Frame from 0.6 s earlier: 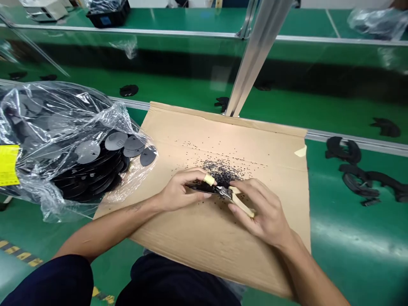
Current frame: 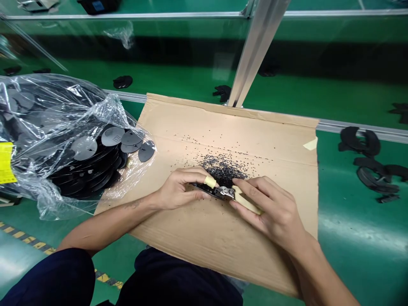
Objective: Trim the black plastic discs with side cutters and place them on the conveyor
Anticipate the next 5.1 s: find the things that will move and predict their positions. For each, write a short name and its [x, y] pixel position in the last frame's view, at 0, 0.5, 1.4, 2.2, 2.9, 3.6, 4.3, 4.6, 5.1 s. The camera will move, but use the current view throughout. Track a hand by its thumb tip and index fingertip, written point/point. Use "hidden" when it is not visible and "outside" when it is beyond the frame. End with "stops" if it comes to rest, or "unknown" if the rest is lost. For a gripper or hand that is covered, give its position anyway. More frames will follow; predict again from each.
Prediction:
yellow-handled side cutters: [238, 197] [249, 191] [249, 184] [239, 207] [235, 214] [232, 212] [239, 202] [230, 217] [242, 208]
black plastic disc assembly: [208, 190] [209, 193] [202, 182] [204, 219] [201, 225] [206, 216] [210, 197] stops
left hand: [213, 196]/[218, 187] [215, 199]/[222, 191] [212, 187]/[213, 177] [215, 211]/[215, 208] [210, 217]/[214, 217] [214, 212]/[218, 208] [215, 202]/[217, 189] [211, 195]/[218, 190] [208, 192]/[214, 188]
right hand: [233, 199]/[231, 180] [228, 192]/[235, 180] [243, 186]/[241, 176] [220, 209]/[226, 206] [217, 221]/[220, 219] [221, 204]/[219, 204] [224, 197]/[226, 192] [228, 204]/[222, 201] [231, 199]/[229, 196]

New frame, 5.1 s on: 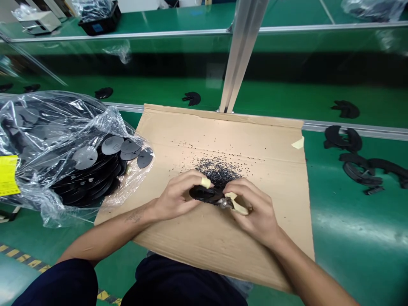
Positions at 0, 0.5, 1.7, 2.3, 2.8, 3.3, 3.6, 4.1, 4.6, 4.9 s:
yellow-handled side cutters: [235, 204] [233, 196] [232, 200] [234, 192] [236, 190] [271, 178] [268, 179] [271, 183] stops
black plastic disc assembly: [207, 195] [208, 195] [208, 202] [210, 203] [207, 194] [165, 80] [158, 83] [138, 92] stops
notched black plastic piece: [192, 99] [192, 99] [192, 99] [192, 99] [192, 99] [192, 99] [184, 92] [205, 117] [223, 189] [227, 196]
round black plastic disc: [145, 158] [145, 158] [145, 158] [145, 158] [145, 158] [145, 158] [145, 158] [145, 158] [143, 158] [163, 169]
left hand: [204, 192]/[209, 188] [205, 193]/[211, 187] [206, 198]/[212, 193] [207, 203]/[219, 193] [208, 193]/[211, 186] [164, 86]/[166, 80] [174, 98]/[171, 92] [192, 118]/[189, 120] [141, 152]/[142, 159] [159, 171]/[165, 162]
right hand: [225, 197]/[223, 194] [232, 188]/[226, 185] [231, 189]/[228, 188] [235, 184]/[232, 180] [237, 185]/[235, 176] [264, 174]/[266, 170] [262, 176]/[266, 172] [246, 182]/[254, 154] [224, 183]/[220, 177] [226, 185]/[219, 178]

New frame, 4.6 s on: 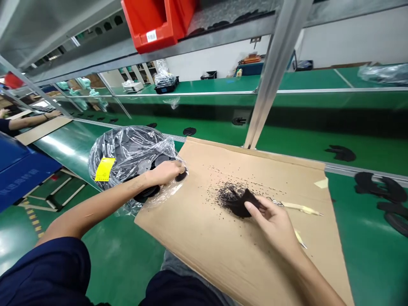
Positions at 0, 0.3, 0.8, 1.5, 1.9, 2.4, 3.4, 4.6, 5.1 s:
notched black plastic piece: [243, 204] [243, 209] [244, 210] [241, 211] [239, 211] [235, 210] [231, 216] [234, 211] [223, 220]
round black plastic disc: [181, 175] [198, 183] [230, 194] [232, 202] [233, 204] [232, 205] [228, 210] [232, 204] [225, 215]
left hand: [179, 171]/[179, 176] [193, 185]/[198, 179] [235, 193]/[231, 188] [234, 202]/[234, 196] [234, 204]/[235, 197] [236, 211]/[238, 200] [234, 215]/[239, 206] [225, 198]/[241, 206] [233, 214]/[235, 216]
right hand: [244, 202]/[240, 199] [246, 203]/[239, 199] [246, 204]/[241, 202] [239, 208]/[237, 206] [239, 209]/[237, 207] [243, 212]/[238, 209] [239, 217]/[231, 214] [239, 217]/[233, 212] [239, 220]/[233, 215]

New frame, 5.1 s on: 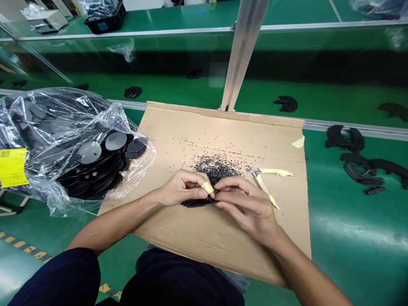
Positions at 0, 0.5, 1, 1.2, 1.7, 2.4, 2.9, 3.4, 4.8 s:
yellow-handled side cutters: [265, 178] [265, 178] [265, 178] [265, 178] [265, 175] [231, 186] [232, 188] [234, 196] [236, 192]
notched black plastic piece: [200, 201] [204, 204] [203, 208] [209, 190] [199, 174] [205, 179] [205, 183] [204, 184] [210, 191]
round black plastic disc: [199, 202] [204, 206] [203, 210] [208, 190] [198, 174] [204, 179] [204, 183] [203, 184] [209, 191]
left hand: [210, 197]/[213, 195] [214, 201]/[215, 197] [212, 202]/[214, 202] [209, 197]/[220, 189] [205, 176]/[203, 166] [211, 185]/[213, 175] [212, 189]/[212, 179] [213, 189]/[213, 180] [207, 188]/[210, 187]
right hand: [218, 201]/[211, 197] [220, 198]/[218, 194] [218, 201]/[215, 199] [223, 194]/[220, 191] [261, 178]/[264, 165] [226, 190]/[223, 173] [226, 190]/[223, 179] [225, 192]/[222, 186] [233, 187]/[228, 178]

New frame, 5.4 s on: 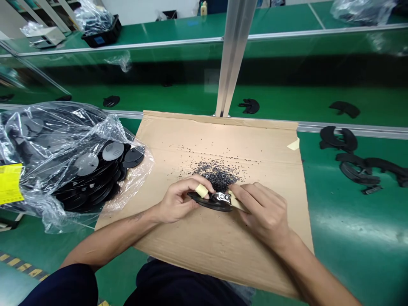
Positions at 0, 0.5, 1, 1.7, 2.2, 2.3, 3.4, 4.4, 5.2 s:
yellow-handled side cutters: [233, 201] [242, 189] [246, 181] [256, 176] [260, 177] stops
notched black plastic piece: [209, 202] [186, 148] [165, 99] [154, 101] stops
round black plastic disc: [208, 202] [186, 148] [165, 99] [154, 101] stops
notched black plastic piece: [167, 82] [167, 82] [168, 80] [169, 78] [228, 188] [227, 204] [229, 194] [224, 197] [217, 195]
round black plastic disc: [133, 157] [133, 157] [133, 157] [133, 157] [133, 157] [133, 157] [204, 181] [217, 193] [212, 194]
left hand: [206, 200]/[206, 197] [174, 134]/[183, 143] [170, 95]/[168, 94] [172, 81]/[173, 80] [217, 176]/[220, 175] [216, 190]/[220, 188] [203, 176]/[203, 173] [204, 184]/[213, 190] [217, 199]/[220, 185]
right hand: [235, 191]/[228, 188] [238, 186]/[238, 178] [244, 180]/[243, 172] [256, 175]/[255, 166] [232, 190]/[231, 164] [226, 192]/[223, 173] [225, 191]/[228, 178] [223, 194]/[222, 184] [225, 200]/[220, 194]

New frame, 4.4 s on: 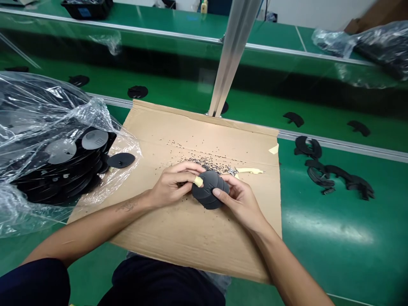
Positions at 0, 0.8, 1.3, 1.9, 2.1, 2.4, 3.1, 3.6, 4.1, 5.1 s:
yellow-handled side cutters: [244, 173] [244, 173] [244, 173] [244, 173] [244, 173] [244, 173] [226, 188] [221, 188] [221, 188] [225, 182]
notched black plastic piece: [213, 190] [206, 189] [201, 196] [198, 197] [200, 198] [198, 190] [191, 178] [187, 178] [191, 181] [194, 174]
round black plastic disc: [205, 187] [201, 188] [199, 196] [197, 198] [198, 200] [197, 191] [191, 179] [188, 180] [193, 183] [195, 174]
left hand: [194, 178]/[201, 184] [205, 193]/[209, 179] [205, 199]/[209, 187] [204, 202]/[207, 194] [206, 210]/[211, 194] [203, 193]/[210, 182] [201, 184]/[204, 175] [201, 187]/[204, 177] [201, 188]/[204, 179] [195, 174]/[192, 165]
right hand: [211, 188]/[210, 179] [212, 194]/[208, 188] [207, 200]/[200, 195] [205, 203]/[199, 199] [207, 202]/[199, 200] [217, 190]/[216, 177] [223, 190]/[217, 176] [217, 192]/[217, 178] [217, 191]/[216, 179] [218, 184]/[220, 173]

